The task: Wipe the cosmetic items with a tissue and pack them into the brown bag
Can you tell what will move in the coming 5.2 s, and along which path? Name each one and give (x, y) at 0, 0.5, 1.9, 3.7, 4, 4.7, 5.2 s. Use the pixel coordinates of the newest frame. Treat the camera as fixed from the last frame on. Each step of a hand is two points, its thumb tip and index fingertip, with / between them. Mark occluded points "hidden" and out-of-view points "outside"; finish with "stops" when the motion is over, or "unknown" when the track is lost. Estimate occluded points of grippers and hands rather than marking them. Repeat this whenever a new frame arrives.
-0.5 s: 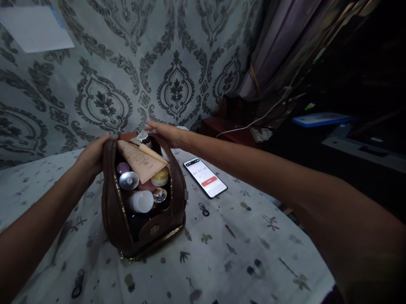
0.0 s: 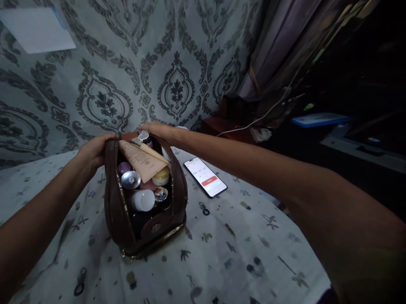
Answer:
brown leather bag: (146, 195) (151, 191) (148, 190) (137, 203) stops
right hand: (138, 128)/(139, 133) (135, 128)/(135, 127) (126, 129)/(130, 125) (125, 141)/(119, 136) (126, 147)/(124, 142) (130, 152)/(121, 143) (131, 148)/(124, 135)

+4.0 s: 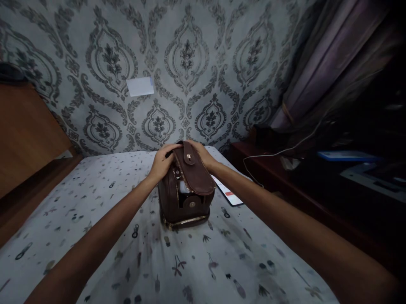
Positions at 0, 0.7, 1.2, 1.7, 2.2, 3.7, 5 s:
left hand: (177, 151)/(183, 147) (175, 156)/(183, 151) (174, 157)/(181, 153) (173, 159)/(182, 155) (177, 168)/(181, 162) unknown

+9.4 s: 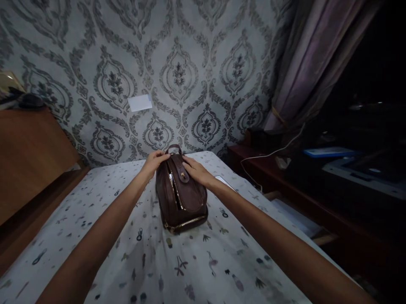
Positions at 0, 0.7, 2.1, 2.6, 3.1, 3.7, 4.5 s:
left hand: (171, 155)/(167, 157) (184, 151)/(178, 150) (171, 159)/(167, 158) (170, 161)/(168, 162) (172, 163)/(171, 166) (187, 158)/(184, 160) (198, 167)/(187, 168)
right hand: (181, 162)/(179, 156) (187, 169)/(184, 162) (191, 180)/(187, 168) (192, 180)/(187, 168) (193, 181)/(191, 168) (196, 188)/(196, 173) (196, 188)/(195, 174)

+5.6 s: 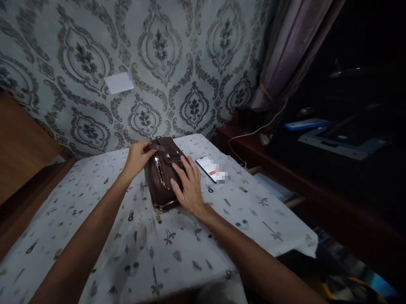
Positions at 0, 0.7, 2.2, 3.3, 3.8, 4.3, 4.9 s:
left hand: (155, 150)/(156, 150) (155, 143)/(152, 151) (153, 145)/(150, 153) (154, 151)/(151, 160) (174, 152)/(171, 149) (176, 148)/(173, 150) (180, 154)/(175, 155)
right hand: (173, 179)/(171, 164) (169, 170)/(165, 159) (158, 184)/(154, 170) (158, 183)/(154, 170) (184, 166)/(184, 157) (185, 165)/(182, 156) (181, 168)/(183, 152)

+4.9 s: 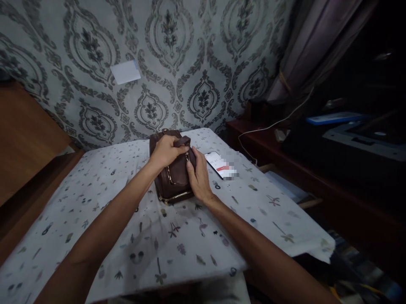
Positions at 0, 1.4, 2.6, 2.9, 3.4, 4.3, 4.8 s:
left hand: (188, 148)/(182, 149) (166, 155)/(160, 159) (185, 151)/(184, 153) (184, 149)/(183, 151) (188, 153)/(184, 156) (165, 155)/(165, 159) (165, 158)/(167, 160)
right hand: (189, 162)/(191, 146) (168, 181)/(165, 169) (185, 172)/(195, 156) (185, 171)/(195, 155) (192, 168)/(196, 154) (174, 179)/(193, 154) (171, 179)/(191, 154)

